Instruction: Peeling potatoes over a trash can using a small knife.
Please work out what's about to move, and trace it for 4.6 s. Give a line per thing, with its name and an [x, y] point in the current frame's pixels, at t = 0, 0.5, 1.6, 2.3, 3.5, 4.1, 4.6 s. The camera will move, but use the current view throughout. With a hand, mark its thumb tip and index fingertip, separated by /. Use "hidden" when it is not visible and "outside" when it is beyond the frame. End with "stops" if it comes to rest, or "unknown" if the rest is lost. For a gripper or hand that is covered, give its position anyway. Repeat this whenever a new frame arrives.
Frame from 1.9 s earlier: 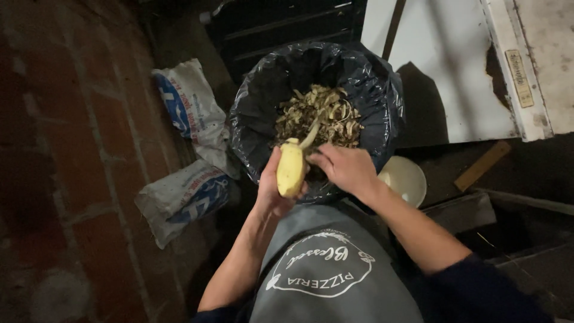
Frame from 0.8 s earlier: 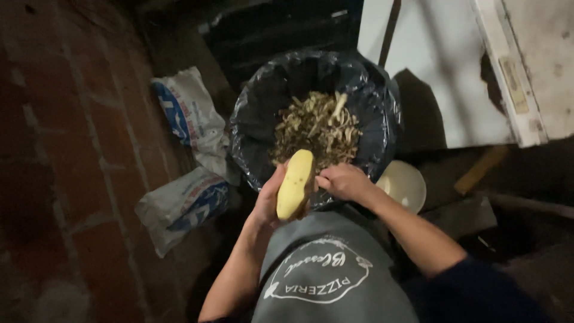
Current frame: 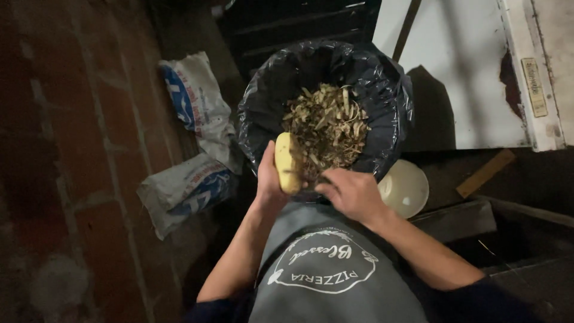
smooth oval potato: [288, 162] [298, 171] [298, 174] [298, 174] [292, 163] [285, 163] [279, 160]
small dark-handled peeling knife: [309, 182] [322, 159] [316, 156] [315, 154] [309, 180] [329, 155] [298, 178]
left hand: [273, 142]/[297, 147] [278, 141]/[315, 151] [283, 150]/[312, 157] [283, 149]/[311, 156] [274, 144]/[300, 144] [268, 144]/[298, 147] [264, 142]/[287, 143]
right hand: [316, 189]/[326, 175] [330, 158]/[337, 160] [321, 157]/[332, 157] [320, 160]/[333, 161] [314, 190]/[323, 179] [333, 151]/[339, 153] [304, 187]/[312, 175]

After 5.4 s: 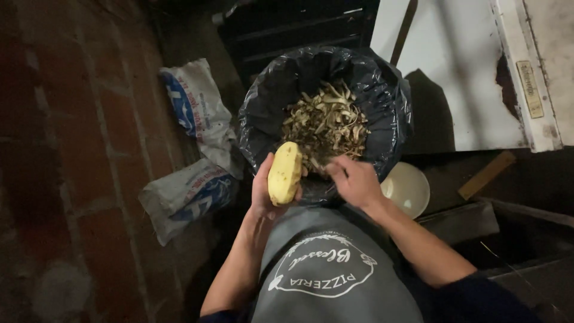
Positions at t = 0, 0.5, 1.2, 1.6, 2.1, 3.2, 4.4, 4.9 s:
smooth oval potato: [285, 173] [291, 173] [295, 160] [313, 165] [296, 167] [297, 178] [296, 190] [299, 183]
small dark-handled peeling knife: [320, 169] [305, 189] [333, 158] [341, 142] [310, 170] [322, 164] [324, 171] [324, 163]
left hand: [272, 152]/[299, 154] [275, 153]/[301, 157] [285, 150]/[285, 140] [314, 173]/[304, 146] [309, 180]/[294, 161] [309, 184]/[299, 164] [291, 182]/[312, 181] [310, 185]/[300, 171]
right hand: [329, 166]/[331, 161] [312, 199]/[321, 187] [341, 159]/[348, 165] [343, 140]/[337, 147] [317, 173]/[324, 167] [328, 164]/[334, 163] [331, 169]/[332, 167] [330, 170]/[337, 168]

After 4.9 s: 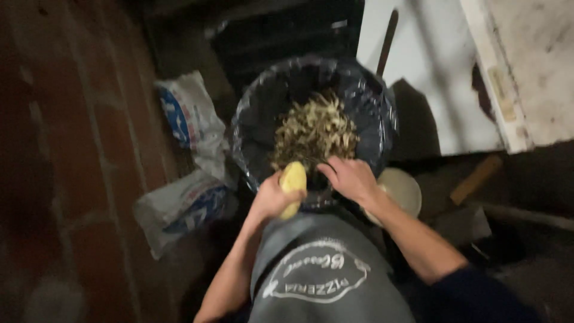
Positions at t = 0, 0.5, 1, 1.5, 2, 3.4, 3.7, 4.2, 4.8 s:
smooth oval potato: [291, 188] [286, 183] [286, 171] [280, 177] [274, 174] [396, 233] [372, 189] stops
small dark-handled peeling knife: [315, 169] [313, 175] [303, 173] [320, 157] [296, 174] [429, 295] outside outside outside
large broad potato: hidden hidden hidden hidden hidden outside outside outside [469, 256]
left hand: [302, 190]/[293, 177] [284, 181]/[292, 170] [288, 192]/[279, 169] [269, 186]/[270, 163] [262, 181]/[271, 158] [400, 254]/[397, 219] [485, 299]/[491, 248] outside [459, 255]/[469, 239]
right hand: [321, 175]/[328, 172] [318, 172]/[326, 168] [310, 176]/[325, 178] [325, 161]/[339, 168] [298, 176]/[313, 183] [437, 313]/outside outside outside outside

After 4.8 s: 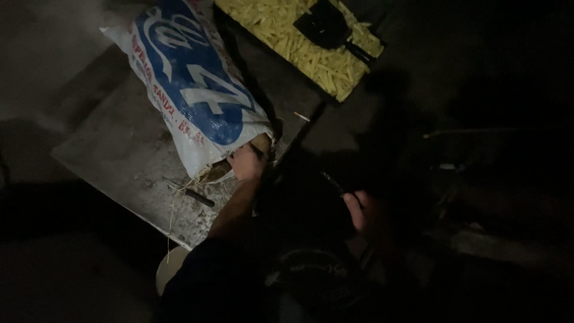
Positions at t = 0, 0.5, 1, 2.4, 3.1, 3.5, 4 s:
small dark-handled peeling knife: [335, 185] [321, 155] [226, 182] [71, 269] [50, 287] [49, 296] [43, 297]
large broad potato: [259, 144] [238, 197] [109, 285] [81, 288] [85, 295] [98, 297] [81, 309]
left hand: [254, 153]/[241, 142] [242, 198]/[230, 181] [68, 303]/[103, 265] [53, 298]/[77, 273] [51, 305]/[69, 280] [70, 307]/[87, 286] [43, 322]/[73, 293]
right hand: [346, 197]/[348, 209] [336, 157]/[330, 175] [233, 181]/[234, 193] [74, 280]/[87, 263] [46, 289]/[63, 271] [51, 297]/[62, 276] [39, 291]/[52, 277]

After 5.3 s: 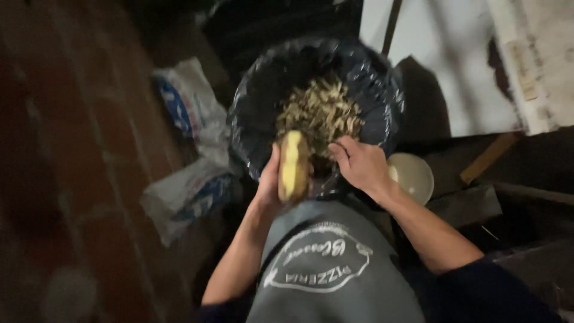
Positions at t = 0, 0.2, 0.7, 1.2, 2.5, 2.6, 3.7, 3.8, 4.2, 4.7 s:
small dark-handled peeling knife: [325, 153] [301, 176] [293, 169] [317, 144] [312, 142] [328, 136] [300, 175] [299, 171] [318, 150] [301, 168]
large broad potato: [293, 166] [290, 163] [281, 166] [294, 168] [297, 170] [297, 173] [285, 163] [287, 165] [294, 173] [289, 165]
left hand: [276, 146]/[307, 153] [270, 145]/[300, 149] [262, 150]/[291, 154] [271, 148]/[305, 155] [281, 152]/[308, 158] [280, 148]/[308, 150] [258, 144]/[295, 143] [261, 144]/[299, 148] [267, 146]/[311, 153] [260, 144]/[299, 144]
right hand: [330, 150]/[338, 150] [309, 183]/[319, 173] [298, 176]/[312, 172] [322, 146]/[331, 148] [316, 150]/[330, 148] [328, 138]/[342, 139] [308, 184]/[314, 172] [305, 179]/[314, 170] [324, 150]/[330, 152] [309, 176]/[319, 169]

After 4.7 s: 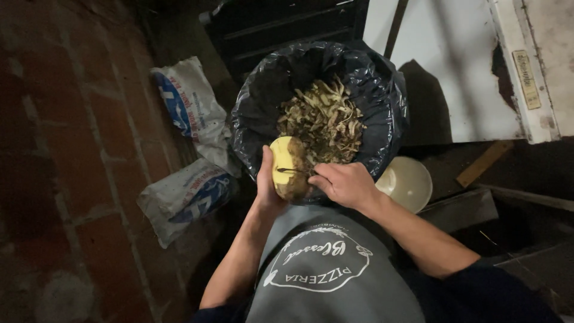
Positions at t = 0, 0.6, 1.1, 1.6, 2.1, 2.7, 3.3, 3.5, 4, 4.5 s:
small dark-handled peeling knife: [302, 171] [309, 169] [310, 171] [309, 157] [310, 162] [320, 145] [302, 171] [322, 151] [305, 170] [317, 162]
large broad potato: [290, 168] [282, 161] [281, 163] [289, 173] [281, 160] [295, 173] [286, 172] [293, 179] [286, 169] [282, 170]
left hand: [261, 146]/[300, 147] [252, 147]/[291, 142] [251, 147]/[291, 142] [263, 155]/[302, 158] [250, 142]/[291, 137] [266, 150]/[309, 154] [262, 150]/[295, 150] [268, 154]/[300, 153] [263, 151]/[296, 151] [260, 151]/[293, 150]
right hand: [310, 180]/[319, 173] [317, 175]/[322, 168] [315, 179]/[322, 169] [315, 159]/[325, 156] [319, 168]/[322, 160] [323, 148]/[332, 149] [310, 179]/[318, 172] [325, 152]/[333, 152] [312, 178]/[315, 170] [323, 164]/[325, 161]

